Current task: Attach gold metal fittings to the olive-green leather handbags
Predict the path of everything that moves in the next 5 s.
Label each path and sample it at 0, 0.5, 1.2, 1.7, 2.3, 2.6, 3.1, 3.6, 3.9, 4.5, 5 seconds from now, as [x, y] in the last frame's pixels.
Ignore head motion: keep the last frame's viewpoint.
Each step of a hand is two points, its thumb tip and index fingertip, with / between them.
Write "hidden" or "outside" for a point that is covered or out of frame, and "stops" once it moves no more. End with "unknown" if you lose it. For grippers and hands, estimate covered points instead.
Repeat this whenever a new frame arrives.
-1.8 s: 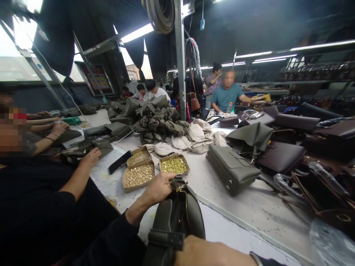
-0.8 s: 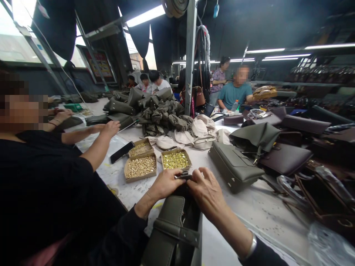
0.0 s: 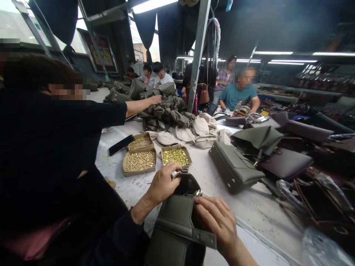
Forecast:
olive-green leather handbag: [177, 228] [180, 224] [180, 211] [180, 200] [180, 200] [181, 201] [180, 201] [177, 211] [181, 212] [183, 216] [183, 217]
small gold rivet post: hidden hidden hidden hidden hidden hidden hidden [196, 159] [203, 167] [192, 179] [192, 179]
left hand: [178, 178]/[184, 172] [190, 189]/[195, 186] [185, 185]/[190, 191] [180, 182]/[183, 189] [181, 182]/[184, 188] [181, 183]/[185, 188] [181, 183]/[184, 187] [181, 180]/[185, 184] [185, 180]/[189, 183] [189, 182]/[193, 184] [188, 183]/[193, 184]
right hand: [201, 213]/[194, 208] [205, 223]/[196, 219] [203, 165]/[202, 167] [173, 161]/[174, 159] [174, 161]/[175, 159] [173, 163]/[174, 162] [172, 155]/[174, 156] [197, 158]/[199, 159] [206, 172]/[207, 168] [196, 183]/[196, 184] [195, 183]/[195, 185]

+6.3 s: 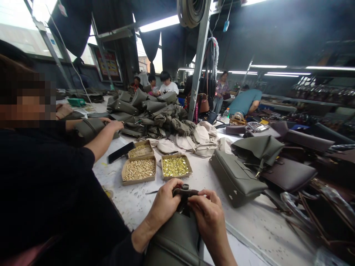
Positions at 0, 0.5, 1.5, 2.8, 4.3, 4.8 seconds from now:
olive-green leather handbag: [176, 236] [177, 239] [176, 241] stops
left hand: [179, 195]/[184, 188] [180, 192]/[190, 186] [185, 190]/[186, 188] [184, 190]/[186, 189] [186, 190]/[187, 187] [187, 194]/[188, 187]
right hand: [193, 201]/[189, 202] [192, 201]/[189, 203] [193, 201]/[186, 201] [188, 197]/[187, 197] [190, 197]/[193, 200] [190, 194]/[194, 193]

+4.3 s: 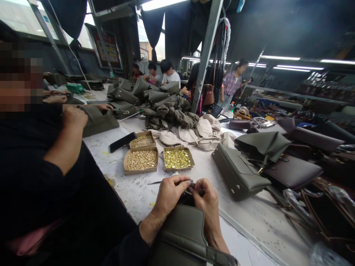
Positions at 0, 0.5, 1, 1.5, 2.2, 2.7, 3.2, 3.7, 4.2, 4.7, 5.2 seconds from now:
olive-green leather handbag: [182, 235] [181, 233] [181, 232] [180, 227] [183, 229] [180, 230] [181, 233] [179, 239] [173, 243] [172, 240] [174, 217]
left hand: [189, 184]/[190, 180] [190, 187]/[192, 180] [188, 189]/[191, 180] [187, 190]/[191, 182] [189, 187]/[188, 178] [190, 187]/[191, 178] [186, 189]/[192, 185] [181, 196]/[187, 191] [180, 215]/[184, 210] [181, 218]/[187, 209] unknown
right hand: [193, 190]/[196, 194] [194, 187]/[197, 186] [195, 188]/[197, 186] [193, 189]/[195, 186] [193, 194]/[197, 184] [190, 192]/[196, 184] [192, 193]/[190, 181] [193, 197]/[187, 191] [190, 220]/[182, 211] [192, 219]/[185, 209] [164, 167]/[161, 166]

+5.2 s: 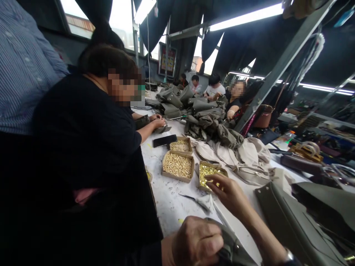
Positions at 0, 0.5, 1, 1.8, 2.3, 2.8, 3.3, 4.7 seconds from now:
olive-green leather handbag: [218, 258] [220, 232] [219, 232] outside outside outside outside outside
small gold rivet cap: hidden hidden [182, 173] [230, 210] hidden hidden hidden hidden
right hand: [208, 184]/[204, 181] [184, 174]/[181, 177] [184, 173]/[182, 175] [234, 210]/[231, 214] outside outside outside outside

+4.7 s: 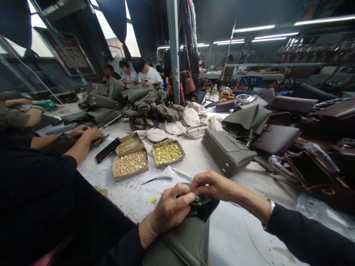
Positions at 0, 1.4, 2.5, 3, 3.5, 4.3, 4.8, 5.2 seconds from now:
olive-green leather handbag: [183, 238] [191, 231] [191, 230] [191, 232] [190, 233] [201, 203] [193, 202] [195, 206]
left hand: [186, 201]/[195, 199] [189, 197]/[199, 196] [187, 196]/[197, 195] [186, 196]/[197, 195] [187, 198]/[198, 195] [171, 169]/[180, 159] [179, 183]/[178, 185] [218, 179]/[217, 179]
right hand: [192, 194]/[193, 196] [199, 195]/[196, 196] [195, 191]/[193, 194] [202, 192]/[197, 196] [196, 193]/[197, 198] [222, 243]/[210, 229] [238, 197]/[228, 195] [235, 198]/[224, 195]

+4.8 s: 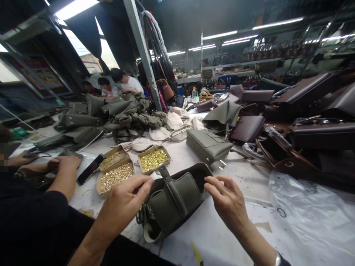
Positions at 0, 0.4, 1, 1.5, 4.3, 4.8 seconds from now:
olive-green leather handbag: [175, 201] [174, 204] [174, 204] [169, 213] hidden hidden
left hand: [154, 185]/[156, 188] [190, 174]/[190, 174] [197, 186]/[193, 182] [178, 177]/[193, 174] unknown
right hand: [213, 187]/[205, 187] [211, 188]/[202, 188] [210, 190]/[200, 188] [203, 195]/[197, 185] [113, 168]/[115, 165] [108, 163]/[112, 161]

